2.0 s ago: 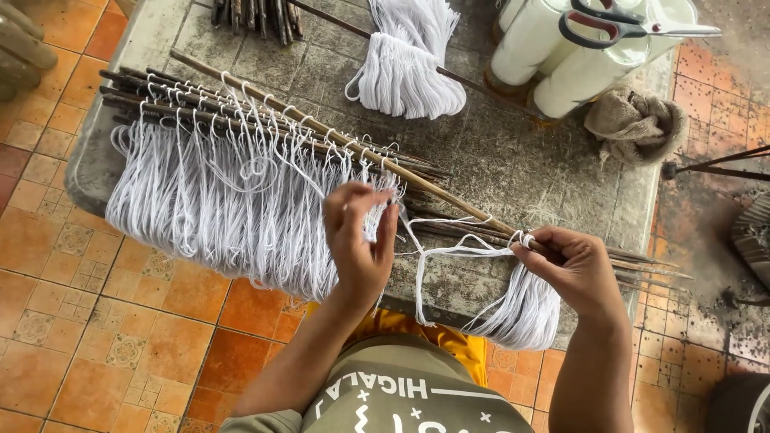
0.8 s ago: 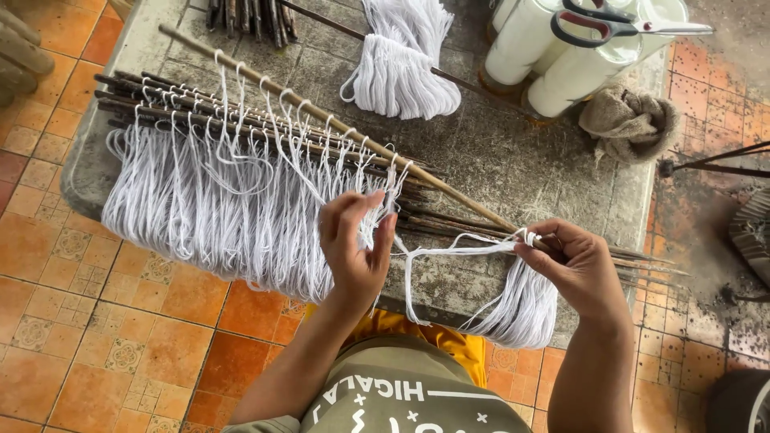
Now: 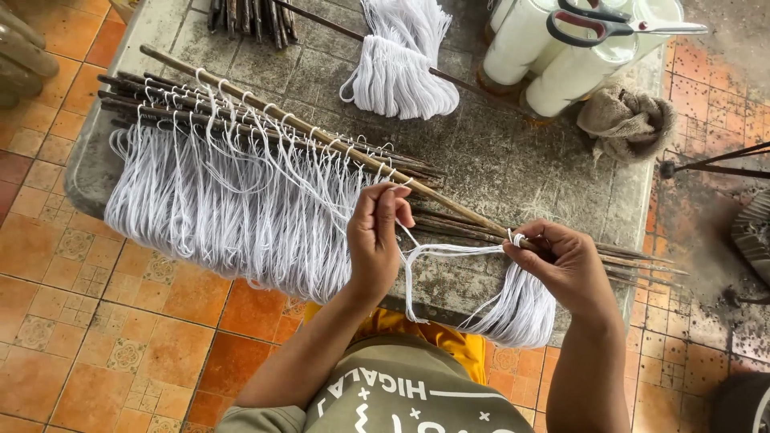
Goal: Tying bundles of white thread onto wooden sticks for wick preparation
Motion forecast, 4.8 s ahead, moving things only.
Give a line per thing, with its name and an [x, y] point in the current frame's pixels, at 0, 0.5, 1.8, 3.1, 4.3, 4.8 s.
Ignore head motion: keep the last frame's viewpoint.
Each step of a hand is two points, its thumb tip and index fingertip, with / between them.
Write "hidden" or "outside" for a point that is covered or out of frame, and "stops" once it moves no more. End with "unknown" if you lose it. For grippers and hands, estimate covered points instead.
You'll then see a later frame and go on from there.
light brown wooden stick with white thread loops: [349, 150] [366, 144] [346, 141] [344, 141] [465, 88] [369, 153]
left hand: [392, 200]/[408, 195] [398, 203]/[386, 168] [401, 200]/[405, 198] [462, 248]/[456, 241] [377, 324]/[375, 338] [469, 270]/[458, 201]
right hand: [507, 254]/[508, 242] [519, 253]/[522, 244] [501, 251]/[506, 236] [499, 253]/[499, 239] [654, 208]/[644, 204] [580, 237]/[576, 226]

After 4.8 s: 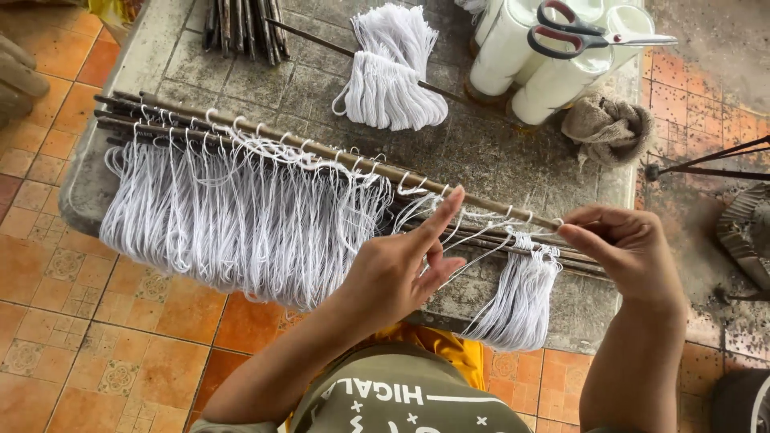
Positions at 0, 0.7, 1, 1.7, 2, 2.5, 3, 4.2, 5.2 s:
light brown wooden stick with white thread loops: [361, 164] [359, 165] [355, 163] [345, 175] [351, 169] [348, 175] [348, 176] [346, 180] [254, 284]
left hand: [461, 272]/[447, 206] [448, 256]/[425, 200] [425, 245]/[397, 192] [466, 274]/[457, 215] [400, 240]/[367, 192] [356, 215]/[327, 175] [332, 212]/[297, 176] [418, 255]/[410, 208] [251, 269]/[265, 256]
right hand: [567, 237]/[562, 227] [552, 234]/[547, 228] [552, 234]/[548, 226] [544, 241]/[540, 236] [551, 240]/[546, 230] [554, 246]/[551, 236] [552, 247]/[550, 238] [551, 251]/[546, 243] [529, 324]/[515, 299]

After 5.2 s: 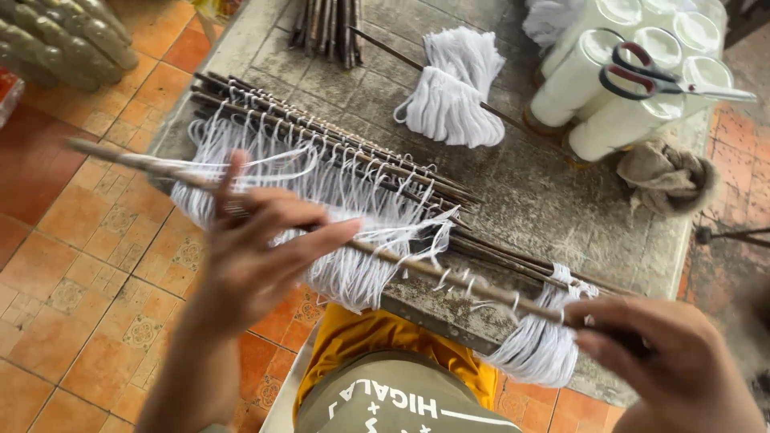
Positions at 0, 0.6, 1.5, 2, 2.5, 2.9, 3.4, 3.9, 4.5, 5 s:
light brown wooden stick with white thread loops: [355, 244] [294, 149] [317, 131] [337, 146] [337, 146] [312, 139] [292, 129] [296, 127] [293, 126] [288, 123]
left hand: [327, 240]/[346, 229] [309, 151]/[312, 147] [364, 160]/[362, 130] [438, 211]/[440, 194] [316, 154]/[307, 151] [315, 150]/[306, 148] [267, 135]/[264, 139] [274, 126]/[266, 128] [306, 150]/[303, 148] [296, 142]/[295, 140]
right hand: [574, 347]/[561, 320] [437, 215]/[433, 203] [454, 204]/[458, 178] [574, 271]/[587, 252] [519, 258]/[524, 238] [381, 190]/[375, 172] [354, 162]/[354, 156] [358, 162]/[359, 155] [357, 161]/[359, 156] [355, 156]/[357, 153]

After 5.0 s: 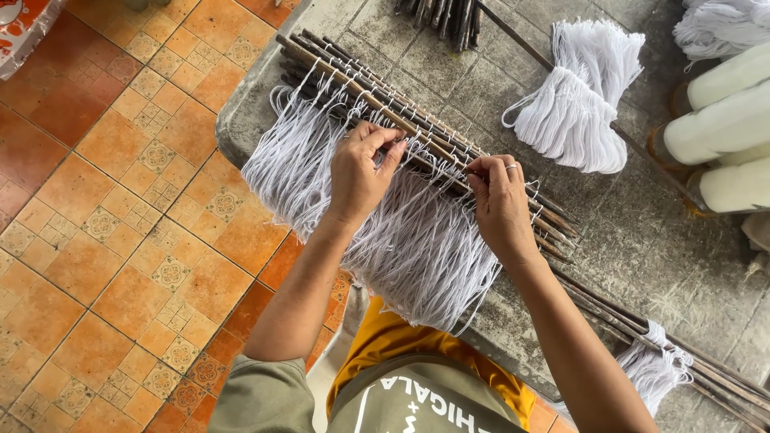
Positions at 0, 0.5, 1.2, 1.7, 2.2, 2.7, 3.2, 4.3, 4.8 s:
light brown wooden stick with white thread loops: [411, 130] [411, 130] [409, 135] [410, 130] [418, 137] [429, 143] [429, 150] [422, 150] [418, 157]
left hand: [402, 145]/[401, 142] [395, 145]/[393, 146] [393, 154]/[394, 151] [395, 155]/[393, 152] [303, 266]/[306, 269] [426, 197]/[426, 191] [432, 163]/[430, 166] [388, 276]/[393, 283] [422, 355]/[407, 367]
right hand: [469, 175]/[473, 171] [472, 176]/[475, 172] [470, 178]/[474, 174] [469, 177]/[474, 173] [472, 176]/[477, 173] [529, 213]/[542, 201] [553, 231]/[570, 226] [553, 227]/[569, 228] [577, 245]/[594, 240]

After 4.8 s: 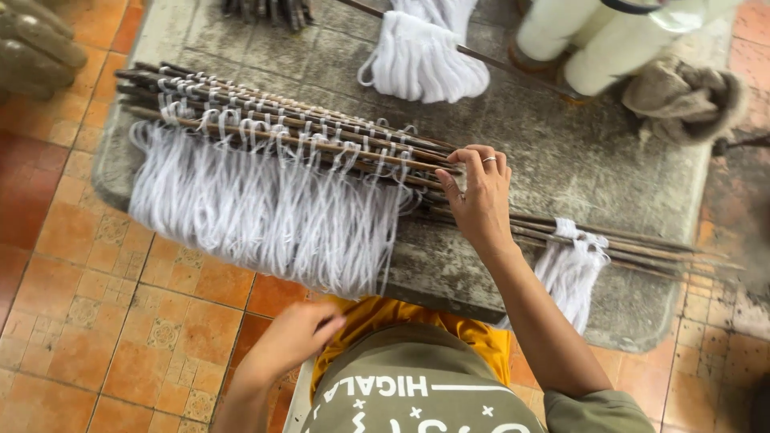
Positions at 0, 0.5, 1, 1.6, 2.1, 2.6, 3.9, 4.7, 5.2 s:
light brown wooden stick with white thread loops: [307, 144] [281, 141] stops
dark wooden stick with white thread bundle: hidden [572, 241] [575, 242] [407, 142] [641, 61] [498, 87] [476, 95] [404, 103] [390, 146]
left hand: [344, 325]/[332, 341] [528, 240]/[531, 235] [546, 238]/[550, 228] [556, 248]/[572, 226] [446, 341]/[451, 323] [576, 248]/[563, 205] [547, 232]/[551, 224] [517, 209]/[521, 212] [544, 242]/[545, 207]
right hand: [442, 173]/[454, 163] [654, 268]/[649, 246] [682, 278]/[696, 267] [613, 249]/[606, 233] [705, 186]/[697, 181] [580, 215]/[584, 206] [552, 224]/[555, 224] [555, 231]/[560, 239] [545, 244]/[541, 237]

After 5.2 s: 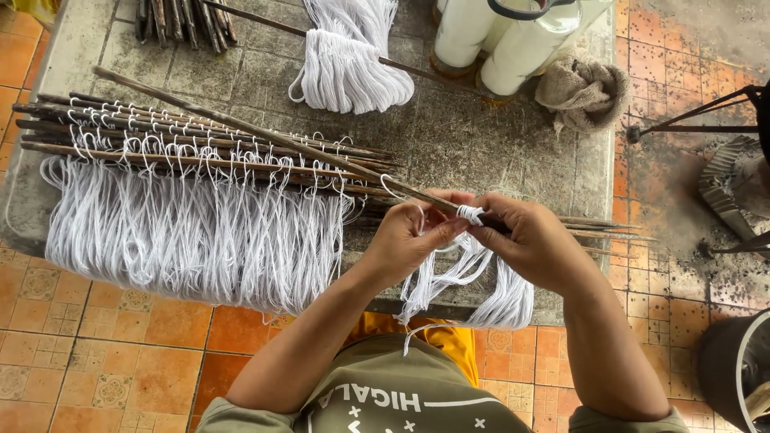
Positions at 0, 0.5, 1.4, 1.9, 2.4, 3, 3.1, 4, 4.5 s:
dark wooden stick with white thread bundle: [315, 154] [326, 143] [366, 158] [367, 161] [367, 164] [380, 166] [383, 167] [391, 137] [335, 118]
left hand: [468, 228]/[468, 197] [399, 194]/[410, 199] [333, 186]/[335, 186] [326, 183]/[324, 172] [301, 179]/[303, 179] [269, 165]/[267, 145] [245, 162]/[239, 130] [234, 182]/[227, 168] [489, 248]/[490, 234]
right hand: [473, 232]/[469, 225] [491, 230]/[490, 220] [511, 239]/[513, 232] [512, 240]/[514, 232] [515, 242]/[516, 233] [524, 241]/[521, 235] [532, 242]/[528, 236] [541, 239]/[541, 238] [495, 241]/[493, 221]

